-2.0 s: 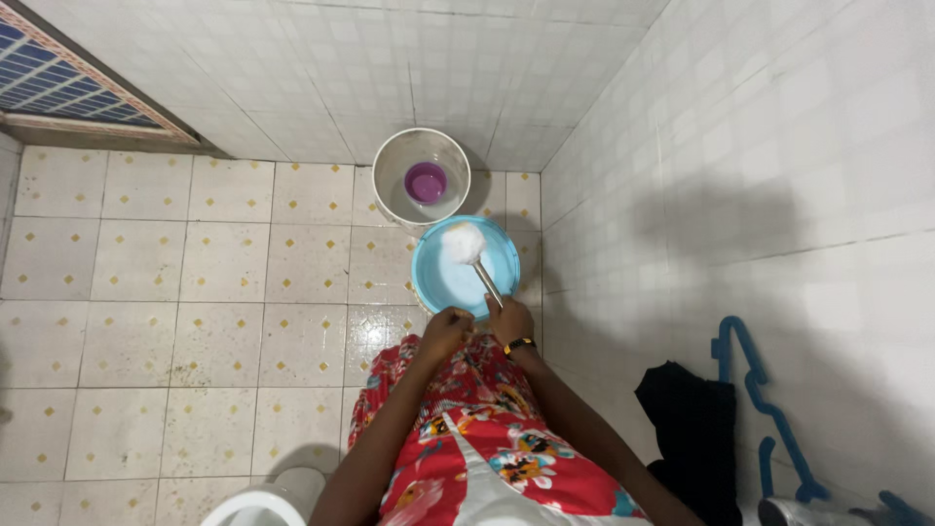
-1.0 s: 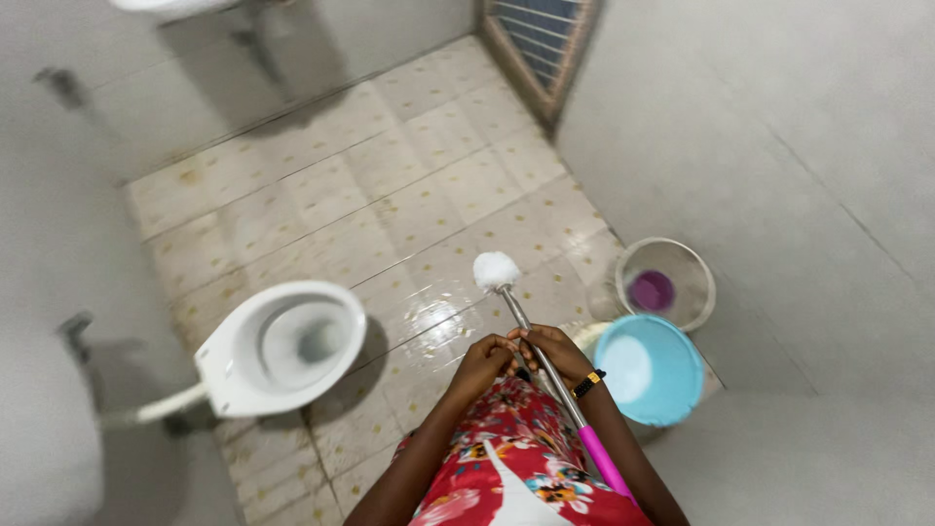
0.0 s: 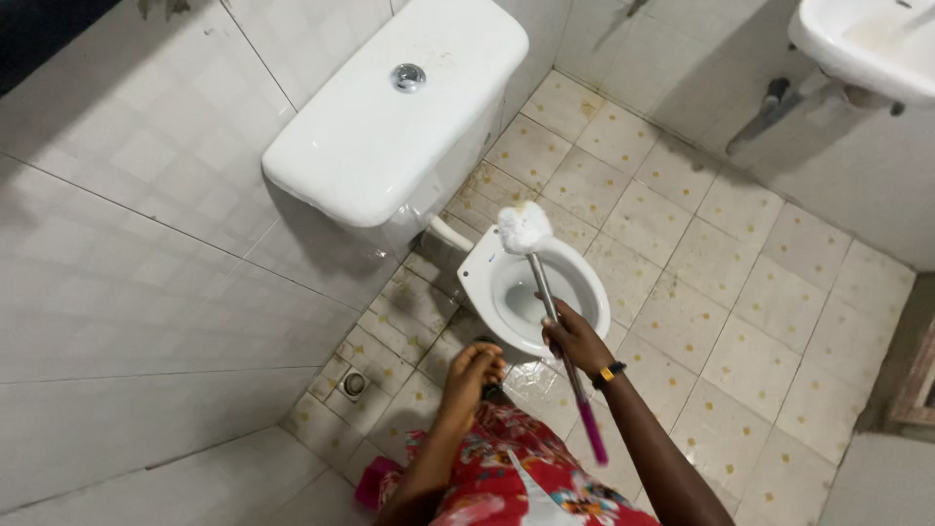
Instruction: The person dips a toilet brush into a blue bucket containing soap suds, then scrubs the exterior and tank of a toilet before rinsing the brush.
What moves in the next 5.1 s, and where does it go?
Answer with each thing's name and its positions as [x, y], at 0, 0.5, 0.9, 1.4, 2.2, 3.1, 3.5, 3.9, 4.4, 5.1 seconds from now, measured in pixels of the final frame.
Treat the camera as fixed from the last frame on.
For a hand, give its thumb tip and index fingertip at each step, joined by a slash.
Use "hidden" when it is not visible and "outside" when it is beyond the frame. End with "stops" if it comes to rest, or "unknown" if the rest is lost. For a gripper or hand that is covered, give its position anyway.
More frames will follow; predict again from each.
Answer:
toilet brush with white bristles, metal shaft and pink grip: [557, 324] [532, 229] [434, 250] [417, 287] [433, 273] [420, 282] [439, 267] [466, 268] [477, 261] [404, 258]
left hand: [489, 351]/[499, 352] [477, 296]/[487, 296] [364, 280]/[376, 278] [351, 294]/[356, 276] [364, 296]/[375, 289] [387, 266]/[390, 265] [391, 246]/[388, 253] [425, 246]/[421, 255] [430, 246]/[425, 255] [353, 245]/[357, 253]
right hand: [545, 320]/[538, 296] [531, 240]/[527, 200] [427, 259]/[432, 252] [408, 292]/[406, 277] [414, 273]/[417, 265] [401, 276]/[406, 273] [431, 271]/[438, 265] [461, 272]/[467, 266] [471, 265]/[476, 263] [400, 263]/[404, 262]

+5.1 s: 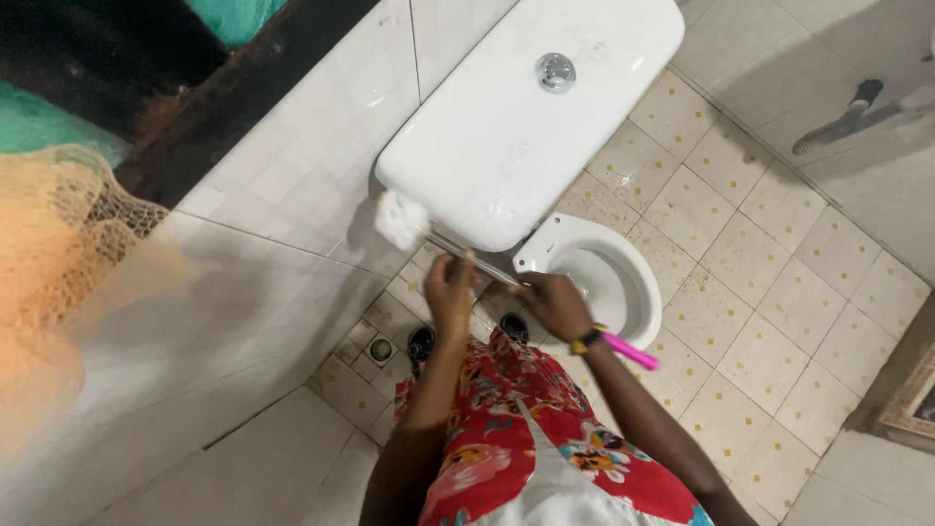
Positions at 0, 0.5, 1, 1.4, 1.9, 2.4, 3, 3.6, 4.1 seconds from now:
toilet brush with white bristles, metal shaft and pink grip: [514, 283] [510, 299] [501, 297] [546, 305] [551, 295] [555, 289] [512, 271] [560, 267] [617, 233]
left hand: [467, 256]/[467, 262] [469, 262]/[474, 272] [460, 261]/[470, 265] [495, 270]/[504, 280] [499, 264]/[507, 280] [499, 265]/[506, 283] [455, 249]/[467, 263] [504, 248]/[513, 254] [560, 227]/[565, 234]
right hand: [511, 289]/[511, 285] [509, 302]/[510, 300] [509, 303]/[504, 297] [552, 308]/[543, 299] [555, 297]/[549, 289] [550, 292]/[549, 282] [508, 274]/[507, 262] [546, 270]/[544, 254] [384, 512]/outside

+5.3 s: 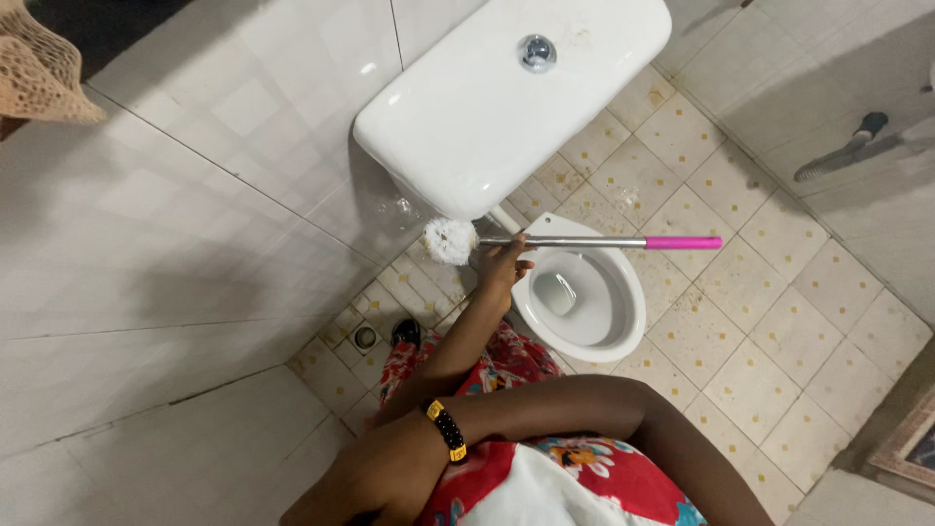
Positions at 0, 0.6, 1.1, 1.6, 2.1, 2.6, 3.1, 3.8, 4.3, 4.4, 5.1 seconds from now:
toilet brush with white bristles, metal shaft and pink grip: [574, 241] [568, 248] [564, 253] [469, 278] [447, 278] [474, 291] [507, 304] [437, 299] [458, 296] [439, 289] [481, 291]
left hand: [523, 238]/[527, 243] [522, 243]/[528, 243] [512, 249]/[517, 257] [429, 258]/[441, 265] [411, 254]/[427, 259] [437, 278]/[448, 274] [467, 283]/[474, 292] [409, 276]/[416, 295] [424, 273]/[432, 284] [411, 263]/[422, 277] [440, 267]/[449, 288]
right hand: outside outside [547, 264]/[558, 246] [467, 287]/[483, 286] [443, 284]/[447, 281] [474, 301]/[469, 290] [495, 308]/[490, 294] [441, 309]/[430, 283] [452, 304]/[444, 279] [439, 297]/[433, 271] [475, 296]/[467, 274]

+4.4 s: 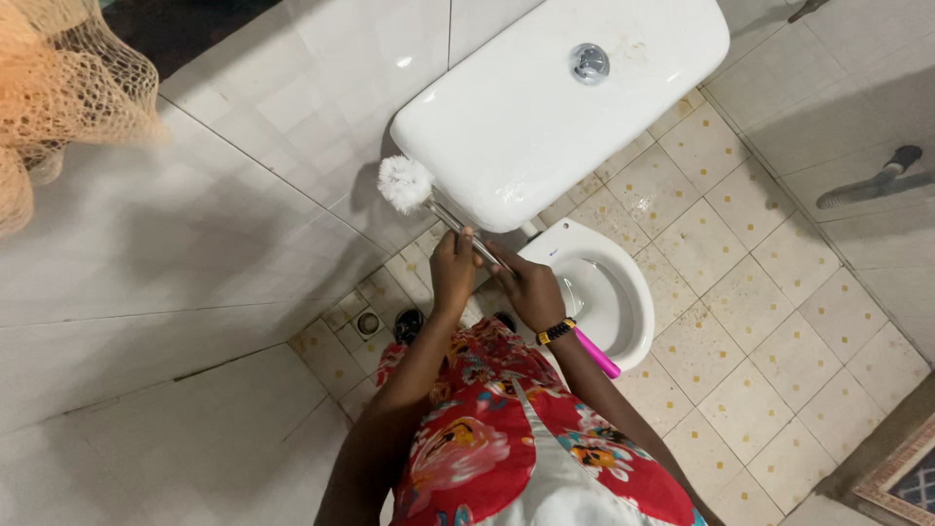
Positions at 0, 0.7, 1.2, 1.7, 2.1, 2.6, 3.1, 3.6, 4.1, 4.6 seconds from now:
toilet brush with white bristles, metal shaft and pink grip: [497, 263] [540, 274] [545, 260] [580, 263] [580, 282] [570, 299] [610, 316] [588, 289] [568, 285] [545, 276]
left hand: [474, 231]/[481, 248] [501, 241]/[506, 264] [501, 230]/[508, 254] [529, 237]/[533, 258] [533, 250]/[532, 275] [535, 264]/[541, 285] [567, 278]/[567, 301] [534, 250]/[545, 271] [530, 246]/[535, 276] [509, 236]/[517, 257]
right hand: [497, 272]/[496, 244] [533, 277]/[529, 254] [538, 266]/[536, 244] [563, 264]/[558, 243] [564, 283]/[561, 260] [565, 298]/[562, 276] [594, 307]/[590, 293] [568, 282]/[568, 265] [558, 284]/[558, 265] [536, 272]/[535, 253]

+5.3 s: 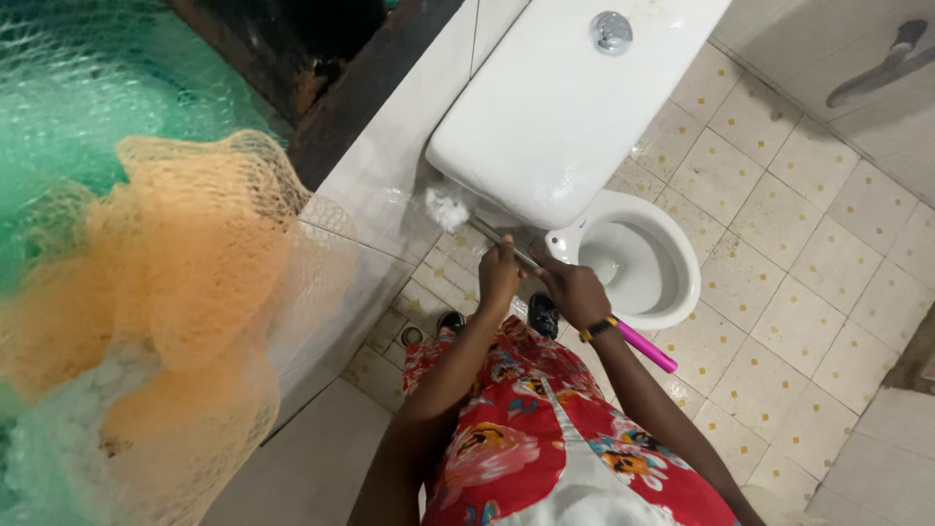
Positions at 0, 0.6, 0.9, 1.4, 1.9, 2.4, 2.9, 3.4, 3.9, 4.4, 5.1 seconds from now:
toilet brush with white bristles, metal shaft and pink grip: [548, 276] [531, 272] [542, 273] [549, 283] [545, 279] [551, 293] [580, 292] [505, 275] [515, 281] [610, 291] [569, 284]
left hand: [508, 236]/[520, 261] [490, 229]/[502, 253] [506, 241]/[520, 264] [512, 247]/[522, 268] [506, 245]/[521, 265] [510, 262]/[524, 286] [534, 253]/[550, 279] [463, 244]/[488, 264] [470, 248]/[492, 275] [555, 251]/[555, 282] [520, 250]/[533, 276]
right hand: [538, 273]/[534, 254] [516, 259]/[523, 262] [540, 276]/[539, 260] [541, 278]/[538, 262] [537, 277]/[532, 254] [542, 294]/[534, 272] [567, 290]/[561, 266] [500, 278]/[491, 254] [505, 282]/[496, 258] [589, 287]/[581, 265] [555, 283]/[547, 261]

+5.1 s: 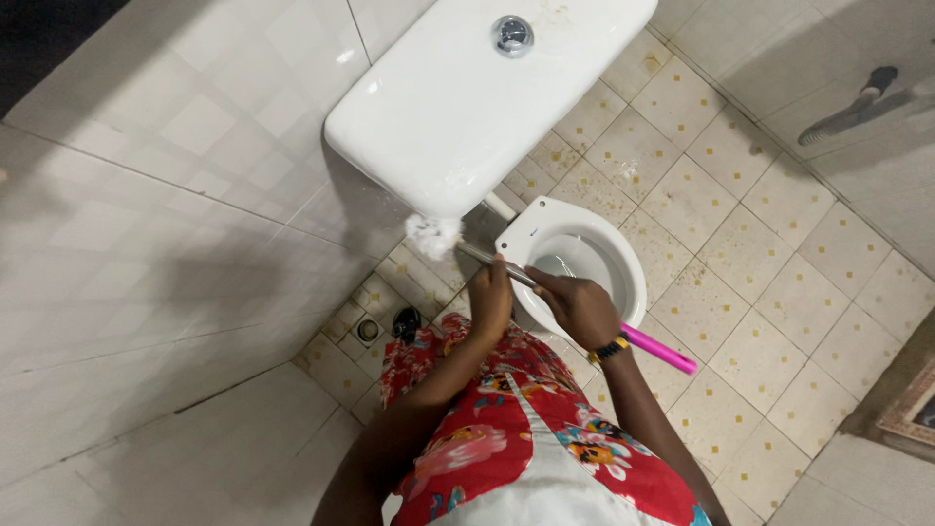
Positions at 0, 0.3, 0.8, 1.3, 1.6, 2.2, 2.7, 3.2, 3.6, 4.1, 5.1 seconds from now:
toilet brush with white bristles, metal shaft and pink grip: [548, 292] [493, 269] [538, 271] [510, 262] [502, 261] [474, 267] [434, 259] [413, 264] [402, 253] [421, 254] [426, 237]
left hand: [498, 259]/[511, 284] [448, 240]/[467, 257] [501, 248]/[508, 280] [475, 245]/[487, 273] [458, 239]/[476, 264] [454, 265]/[450, 259] [393, 273]/[385, 269] [370, 273]/[365, 261] [364, 272]/[367, 257] [377, 274]/[388, 265] [393, 262]/[408, 262]
right hand: [534, 291]/[526, 270] [485, 273]/[475, 251] [531, 275]/[524, 257] [507, 269]/[498, 251] [487, 259]/[482, 248] [463, 266]/[459, 253] [425, 258]/[421, 242] [403, 260]/[402, 243] [401, 258]/[404, 243] [418, 257]/[426, 254] [426, 243]/[430, 240]

